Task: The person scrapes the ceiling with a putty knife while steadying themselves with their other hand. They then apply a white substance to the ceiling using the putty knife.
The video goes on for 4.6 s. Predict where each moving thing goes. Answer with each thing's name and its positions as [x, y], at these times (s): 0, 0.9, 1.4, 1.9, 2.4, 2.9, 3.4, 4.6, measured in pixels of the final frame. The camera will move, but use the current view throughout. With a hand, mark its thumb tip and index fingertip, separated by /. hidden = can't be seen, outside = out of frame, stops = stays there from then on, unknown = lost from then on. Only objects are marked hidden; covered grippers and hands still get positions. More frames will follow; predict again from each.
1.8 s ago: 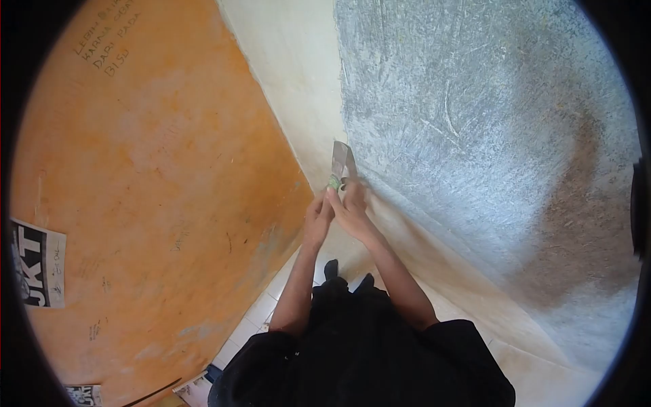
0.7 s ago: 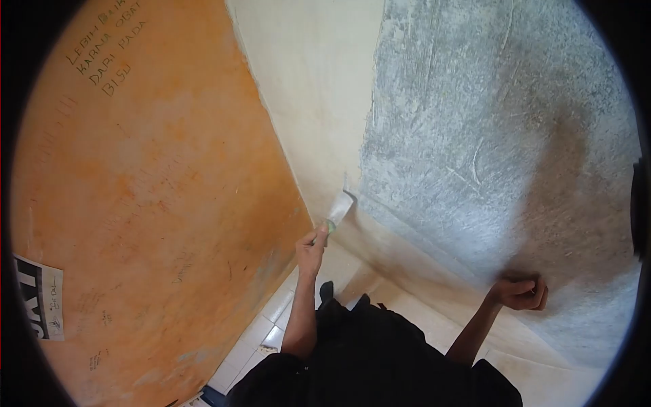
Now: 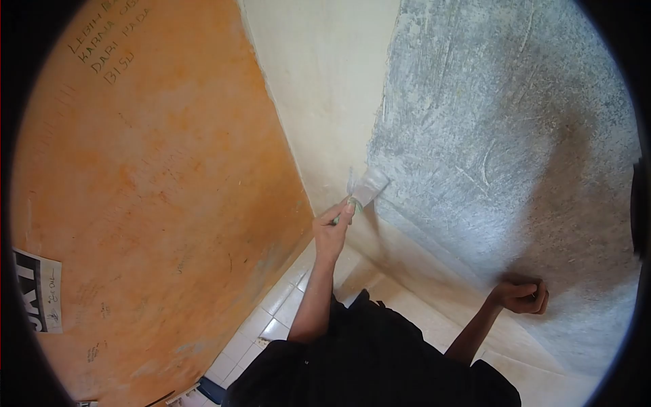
putty knife with green handle: [360, 196] [352, 200] [338, 210] [343, 208] [348, 198] [335, 202] [371, 171] [328, 224]
left hand: [351, 206]/[350, 199] [340, 215]/[340, 213] [334, 220]/[335, 217] [333, 217]/[334, 215] [336, 215]/[336, 213] [331, 211]/[331, 207] [346, 193]/[346, 191] [323, 232]/[332, 237]

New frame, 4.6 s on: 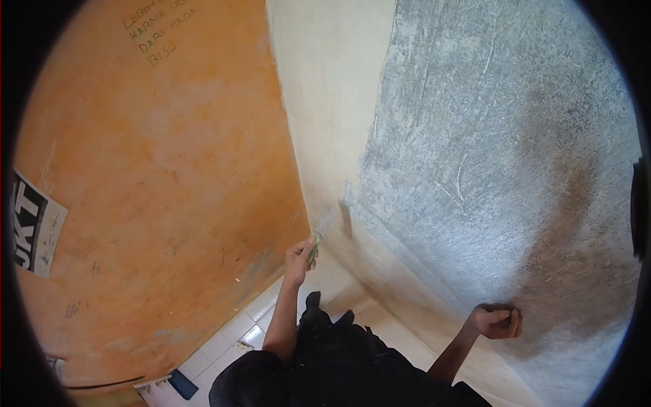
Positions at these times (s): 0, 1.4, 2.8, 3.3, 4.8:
putty knife with green handle: [319, 232] [335, 228] [337, 220] [347, 211] [338, 211]
left hand: [314, 239]/[322, 245] [326, 231]/[332, 241] [333, 219]/[336, 231] [334, 220]/[334, 237] [325, 216]/[334, 222]
right hand: [508, 313]/[516, 313] [502, 304]/[517, 308] [485, 294]/[522, 307] [481, 295]/[518, 309] unknown

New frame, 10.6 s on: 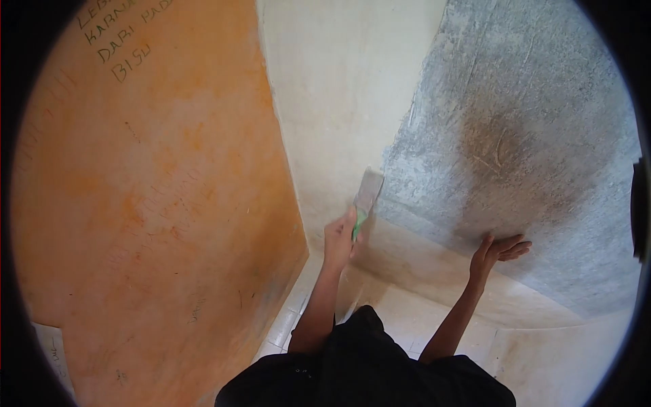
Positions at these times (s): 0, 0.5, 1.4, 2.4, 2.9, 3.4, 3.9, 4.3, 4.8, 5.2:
putty knife with green handle: [365, 200] [362, 209] [365, 194] [365, 200] [363, 203] [361, 218] [360, 204] [361, 202] [364, 201] [369, 205]
left hand: [351, 210]/[363, 226] [350, 213]/[360, 230] [350, 206]/[358, 226] [350, 207]/[359, 230] [350, 207]/[359, 229] [352, 227]/[359, 232] [349, 219]/[352, 233] [350, 214]/[352, 231] [356, 210]/[361, 227] [358, 217]/[361, 235]

